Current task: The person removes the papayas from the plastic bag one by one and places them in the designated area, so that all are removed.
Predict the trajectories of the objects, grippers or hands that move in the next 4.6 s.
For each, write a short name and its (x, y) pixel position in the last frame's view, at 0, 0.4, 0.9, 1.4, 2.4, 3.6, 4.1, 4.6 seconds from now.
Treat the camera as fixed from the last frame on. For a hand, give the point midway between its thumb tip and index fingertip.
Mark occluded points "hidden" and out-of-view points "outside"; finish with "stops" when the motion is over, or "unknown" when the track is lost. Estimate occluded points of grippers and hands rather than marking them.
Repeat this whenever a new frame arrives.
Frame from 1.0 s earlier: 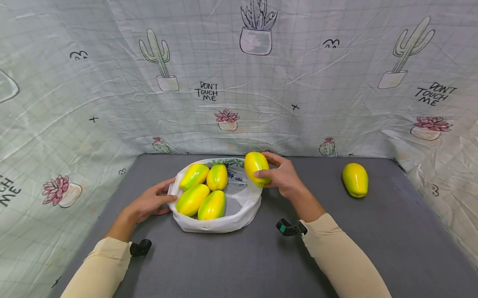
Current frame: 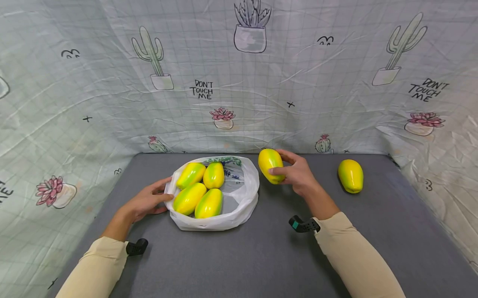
yellow-green papaya: (271, 166) (274, 166) (281, 166) (290, 167) (309, 168) (318, 172) stops
right hand: (271, 161) (274, 161) (280, 162) (290, 162) (309, 163) (319, 167) stops

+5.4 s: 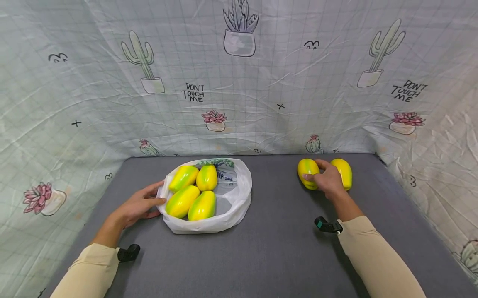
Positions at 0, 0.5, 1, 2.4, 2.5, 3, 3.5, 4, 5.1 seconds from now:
right hand: (309, 168) (310, 169) (310, 166) (286, 164) (285, 165) (272, 168) (254, 171) (237, 174) (210, 169)

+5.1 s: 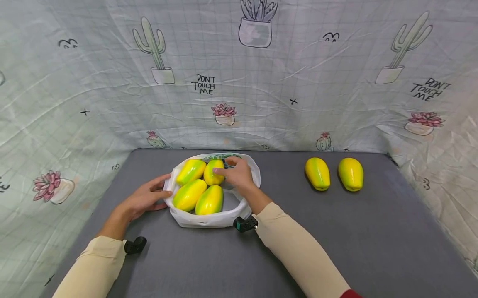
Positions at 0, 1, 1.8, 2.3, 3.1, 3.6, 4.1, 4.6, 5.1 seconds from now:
yellow-green papaya: (214, 172) (217, 172) (224, 172) (233, 166) (257, 159) (267, 160) (276, 162) (282, 164) (287, 165)
right hand: (218, 164) (216, 167) (224, 168) (233, 162) (258, 157) (269, 156) (278, 159) (284, 160) (290, 162)

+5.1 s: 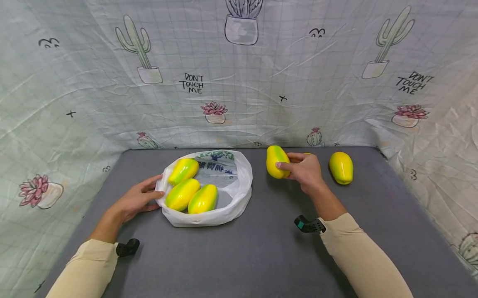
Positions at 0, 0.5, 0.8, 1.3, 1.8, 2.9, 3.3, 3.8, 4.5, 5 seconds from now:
yellow-green papaya: (278, 161) (282, 163) (282, 164) (282, 167) (282, 169) (281, 171) (280, 171) (280, 171) (268, 170) (268, 170)
right hand: (281, 158) (284, 160) (285, 161) (285, 163) (285, 166) (284, 168) (282, 168) (283, 168) (276, 162) (254, 169)

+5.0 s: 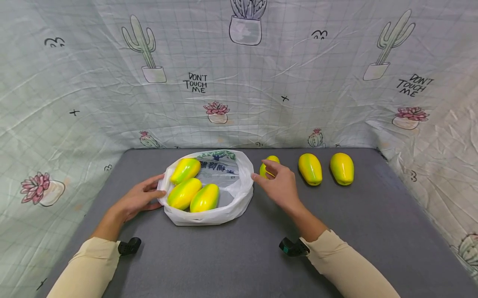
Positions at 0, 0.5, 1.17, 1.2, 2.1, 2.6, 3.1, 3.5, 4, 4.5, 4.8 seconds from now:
yellow-green papaya: (205, 199) (205, 199) (204, 199) (204, 199) (207, 199) (217, 194) (234, 186) (252, 184) (273, 184) (298, 184) (314, 187)
right hand: (256, 168) (228, 178) (205, 192) (204, 192) (205, 192) (214, 187) (232, 179) (251, 176) (275, 175) (300, 176) (315, 178)

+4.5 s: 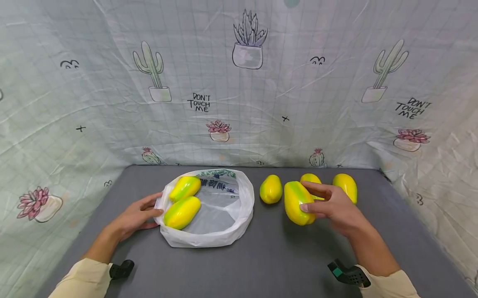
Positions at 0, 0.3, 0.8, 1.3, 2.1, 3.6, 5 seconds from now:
yellow-green papaya: (300, 203) (316, 206) (331, 210) (345, 211) (359, 212) (370, 223) (370, 229)
right hand: (301, 194) (316, 196) (331, 201) (347, 202) (360, 203) (373, 213) (370, 220)

